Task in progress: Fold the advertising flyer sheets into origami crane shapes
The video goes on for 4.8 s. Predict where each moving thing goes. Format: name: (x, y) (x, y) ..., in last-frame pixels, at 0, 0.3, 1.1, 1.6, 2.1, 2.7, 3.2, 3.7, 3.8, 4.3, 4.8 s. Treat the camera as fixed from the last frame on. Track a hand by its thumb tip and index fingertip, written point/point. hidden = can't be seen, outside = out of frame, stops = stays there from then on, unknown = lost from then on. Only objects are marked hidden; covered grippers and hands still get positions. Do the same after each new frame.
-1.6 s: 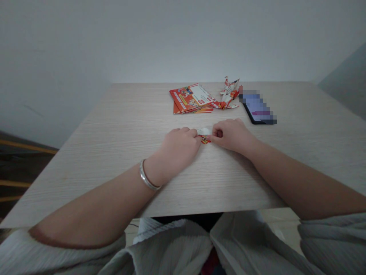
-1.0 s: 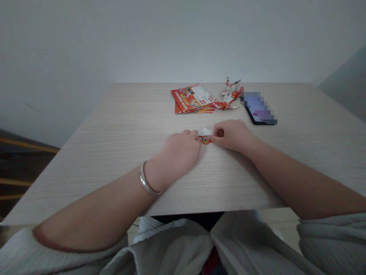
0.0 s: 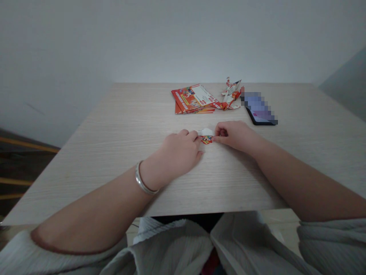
left hand: (201, 151)/(197, 147) (201, 151)/(199, 144) (204, 145)/(202, 140) (201, 144)/(206, 138) (202, 147)/(203, 143) (199, 143)/(204, 144) (203, 145)/(202, 146) (201, 142)/(200, 145) stops
right hand: (213, 138)/(218, 139) (214, 138)/(220, 137) (215, 140)/(211, 136) (213, 144)/(209, 141) (210, 146)/(210, 143) (209, 146)/(210, 144) (210, 143)/(212, 145) (211, 143)/(209, 143) stops

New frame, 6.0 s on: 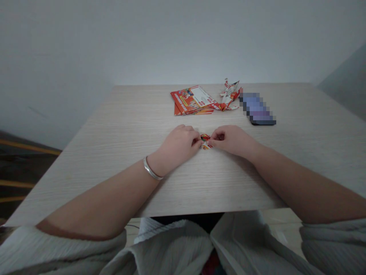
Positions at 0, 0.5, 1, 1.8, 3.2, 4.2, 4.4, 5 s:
left hand: (200, 141)/(196, 145) (201, 142)/(196, 143) (200, 142)/(197, 140) (199, 147)/(202, 146) (194, 145)/(199, 142) (197, 144)/(198, 143) (198, 144)/(198, 141) (197, 141)/(199, 137)
right hand: (208, 142)/(211, 145) (208, 144)/(212, 147) (206, 142)/(212, 146) (209, 138)/(216, 142) (218, 136)/(213, 140) (221, 135)/(214, 137) (213, 138)/(206, 136) (210, 141)/(204, 137)

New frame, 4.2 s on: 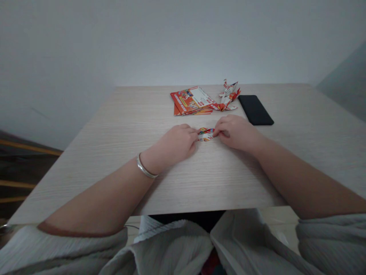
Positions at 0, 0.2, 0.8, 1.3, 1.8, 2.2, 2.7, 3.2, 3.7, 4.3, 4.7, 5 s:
left hand: (196, 143)/(197, 142) (197, 143)/(197, 141) (196, 141)/(199, 136) (197, 134)/(198, 135) (199, 136)/(200, 132) (198, 135)/(199, 135) (197, 145)/(200, 143) (196, 147)/(197, 146) (197, 139)/(196, 140) (197, 138)/(196, 141) (198, 137)/(196, 141) (199, 136)/(194, 141)
right hand: (219, 134)/(213, 137) (212, 138)/(205, 136) (208, 140)/(203, 137) (208, 131)/(204, 133) (204, 133)/(209, 137) (206, 133)/(206, 132) (209, 139)/(206, 142) (208, 143)/(203, 142) (207, 141)/(206, 141) (208, 139)/(207, 141) (205, 136)/(208, 140) (205, 136)/(207, 138)

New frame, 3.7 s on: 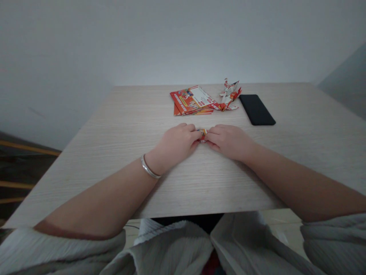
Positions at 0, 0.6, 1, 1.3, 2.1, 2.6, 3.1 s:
right hand: (208, 142)/(207, 142) (209, 140)/(208, 142) (206, 137)/(209, 141) (206, 136)/(208, 139) (204, 136)/(208, 139) (205, 136)/(208, 139) (207, 135)/(210, 138)

